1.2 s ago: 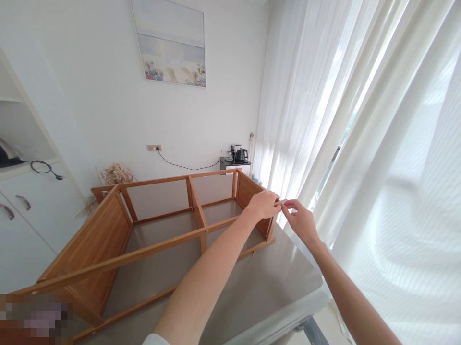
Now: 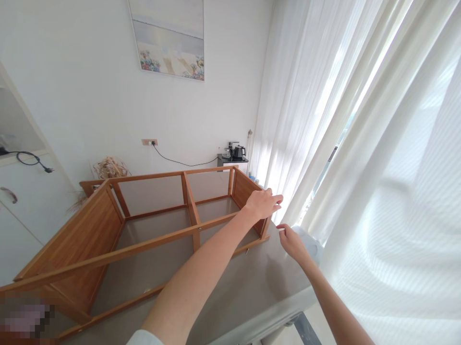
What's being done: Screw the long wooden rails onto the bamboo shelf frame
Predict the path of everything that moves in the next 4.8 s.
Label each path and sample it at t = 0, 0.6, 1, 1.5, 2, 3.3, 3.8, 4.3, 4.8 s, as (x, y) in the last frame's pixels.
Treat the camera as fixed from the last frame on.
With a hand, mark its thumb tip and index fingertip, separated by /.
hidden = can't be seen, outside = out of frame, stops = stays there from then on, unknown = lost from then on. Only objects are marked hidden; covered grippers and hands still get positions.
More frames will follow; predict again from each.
small L-shaped hex key: hidden (281, 237) (290, 214) (292, 215) (288, 209) (282, 208) stops
right hand: (281, 230)/(277, 228) (283, 232)/(281, 234) (297, 212)/(297, 214) (299, 216)/(290, 208) (291, 218)/(289, 212) (283, 212)/(282, 211) (284, 211)/(282, 210) (283, 211)/(281, 211) (282, 207)/(282, 208)

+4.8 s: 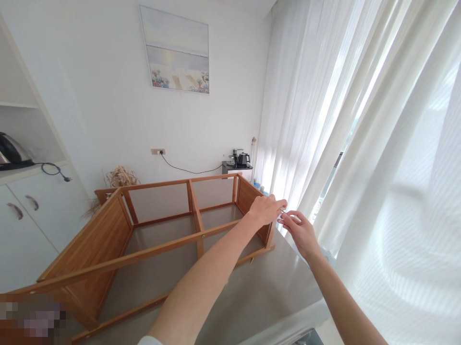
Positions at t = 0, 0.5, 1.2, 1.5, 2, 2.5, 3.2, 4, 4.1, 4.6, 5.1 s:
right hand: (285, 214)/(286, 215) (286, 214)/(284, 211) (287, 215)/(282, 213) (281, 215)/(286, 213) (282, 215)/(285, 218) (287, 218)/(286, 218) (283, 214)/(283, 217) (285, 214)/(283, 218) (287, 215)/(285, 219) (291, 219)/(284, 215) (294, 221)/(284, 216)

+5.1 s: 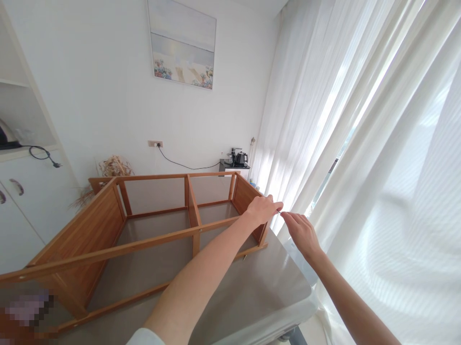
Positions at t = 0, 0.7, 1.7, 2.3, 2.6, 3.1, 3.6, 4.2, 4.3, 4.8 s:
right hand: (288, 221)/(279, 216) (290, 220)/(279, 214) (279, 211)/(276, 217) (282, 218)/(280, 219) (285, 220)/(281, 219) (284, 219)/(280, 218) (280, 210)/(276, 216) (282, 217)/(280, 219) (282, 216)/(280, 218) (287, 220)/(281, 219)

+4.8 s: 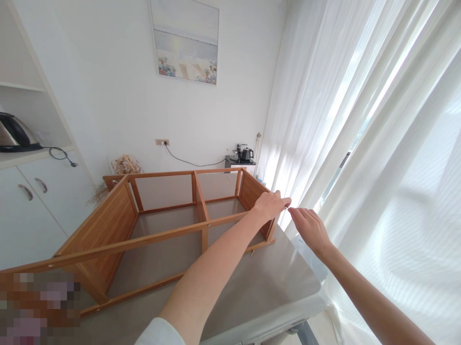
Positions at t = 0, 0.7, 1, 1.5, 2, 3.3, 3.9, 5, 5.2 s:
right hand: (295, 216)/(290, 215) (288, 207)/(286, 212) (287, 208)/(286, 210) (291, 213)/(289, 214) (289, 210)/(288, 213) (292, 213)/(291, 216) (287, 209)/(287, 213) (291, 214)/(291, 215) (291, 213)/(291, 215)

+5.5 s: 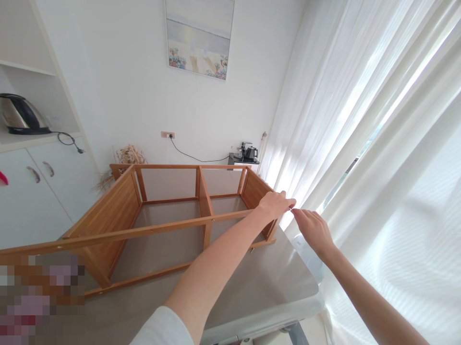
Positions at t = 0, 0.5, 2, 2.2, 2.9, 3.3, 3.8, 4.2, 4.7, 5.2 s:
right hand: (299, 216)/(293, 216) (291, 208)/(288, 213) (303, 215)/(292, 212) (302, 216)/(295, 217) (294, 211)/(291, 215) (290, 208)/(288, 212) (295, 215)/(295, 219) (296, 214)/(294, 217) (301, 217)/(294, 219) (298, 217)/(296, 222)

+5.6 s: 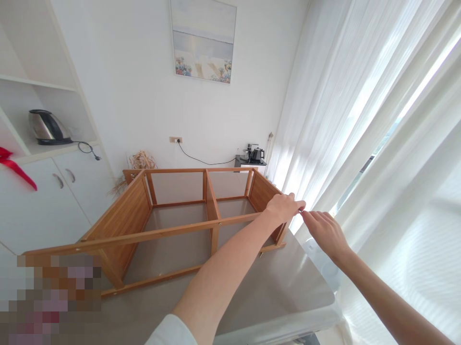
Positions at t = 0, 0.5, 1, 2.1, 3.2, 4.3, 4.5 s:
small L-shaped hex key: (300, 211) (301, 211) (297, 217) (301, 212) (298, 221) (301, 211) (300, 212)
right hand: (312, 220)/(304, 220) (315, 217)/(302, 214) (300, 210)/(299, 217) (307, 217)/(304, 220) (301, 212)/(302, 220) (313, 218)/(300, 216) (304, 214)/(302, 218)

